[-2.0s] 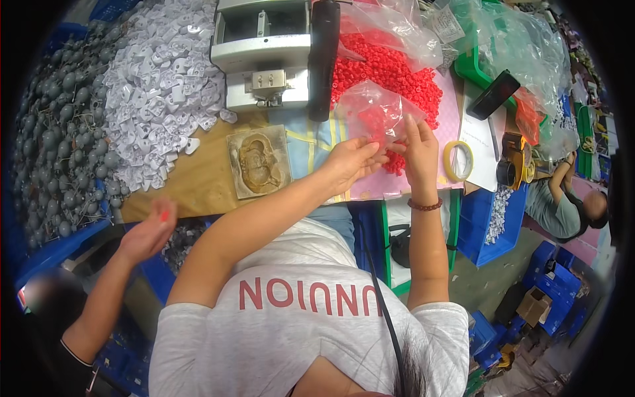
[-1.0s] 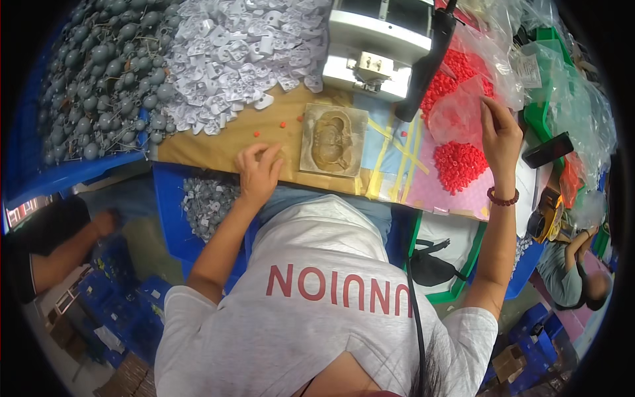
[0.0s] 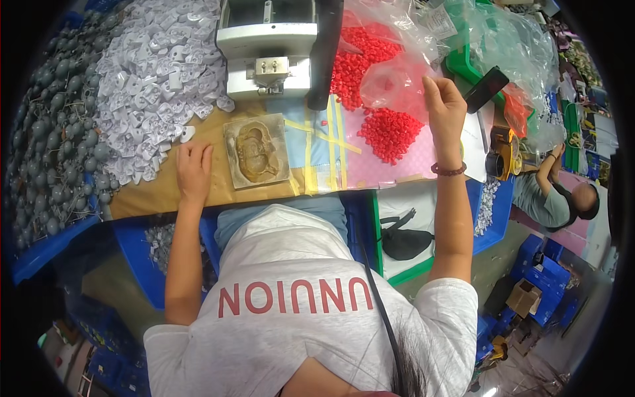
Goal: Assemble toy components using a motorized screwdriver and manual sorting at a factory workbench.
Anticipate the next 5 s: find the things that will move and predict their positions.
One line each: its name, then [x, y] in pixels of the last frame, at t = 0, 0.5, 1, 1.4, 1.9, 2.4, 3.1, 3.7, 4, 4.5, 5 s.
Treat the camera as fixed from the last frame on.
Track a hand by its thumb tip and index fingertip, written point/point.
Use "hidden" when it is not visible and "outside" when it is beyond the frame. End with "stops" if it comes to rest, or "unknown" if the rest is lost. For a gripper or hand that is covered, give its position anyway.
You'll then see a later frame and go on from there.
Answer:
clear plastic bag: [396, 85] [403, 95] [416, 93] [423, 108] [415, 85] [505, 118] hidden hidden hidden hidden hidden
few small red plastic pieces: hidden hidden hidden [208, 145] [205, 148] [192, 161] hidden hidden hidden hidden hidden
left hand: [209, 150]/[206, 145] [202, 154]/[195, 154] [206, 146]/[198, 146] [211, 149]/[207, 146] [204, 153]/[200, 150] [192, 164]/[191, 159] [196, 166]/[192, 160] [291, 135]/[289, 125] [326, 137]/[331, 121] [207, 118]/[206, 107] [258, 154]/[262, 124]
right hand: [426, 79]/[424, 84] [440, 91]/[435, 95] [437, 72]/[436, 72] [452, 102]/[446, 97] [443, 82]/[439, 84] [514, 143]/[511, 139] [209, 169]/[207, 162] [321, 147]/[318, 142] [362, 120]/[363, 106] [332, 131]/[329, 124] [274, 152]/[274, 147]

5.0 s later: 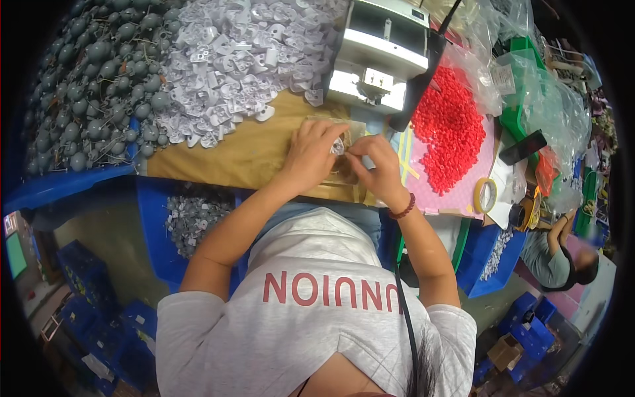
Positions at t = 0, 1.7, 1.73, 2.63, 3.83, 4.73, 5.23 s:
gray round toy part: hidden outside outside [333, 161] hidden [345, 139] [342, 134]
small red plastic ring: [344, 152] [333, 145] [333, 145] [333, 145] [333, 145] hidden hidden
left hand: [332, 155]/[347, 129] outside [284, 16]/outside [314, 176]/[323, 172] [319, 167]/[332, 145] [322, 166]/[332, 150] [333, 152]/[338, 132]
right hand: [351, 157]/[355, 153] [387, 130]/[392, 112] [386, 125]/[395, 102] [342, 157]/[339, 150] [394, 155]/[390, 139] [341, 145]/[348, 142] [340, 146]/[350, 129]

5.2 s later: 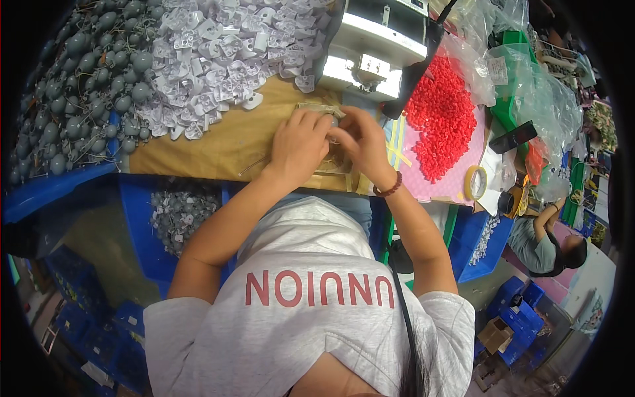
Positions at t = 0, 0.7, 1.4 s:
black electric screwdriver: [414, 67] [492, 84] [405, 85]
right hand: [331, 134]/[342, 116] [438, 51]/[477, 35] [341, 96]/[357, 86]

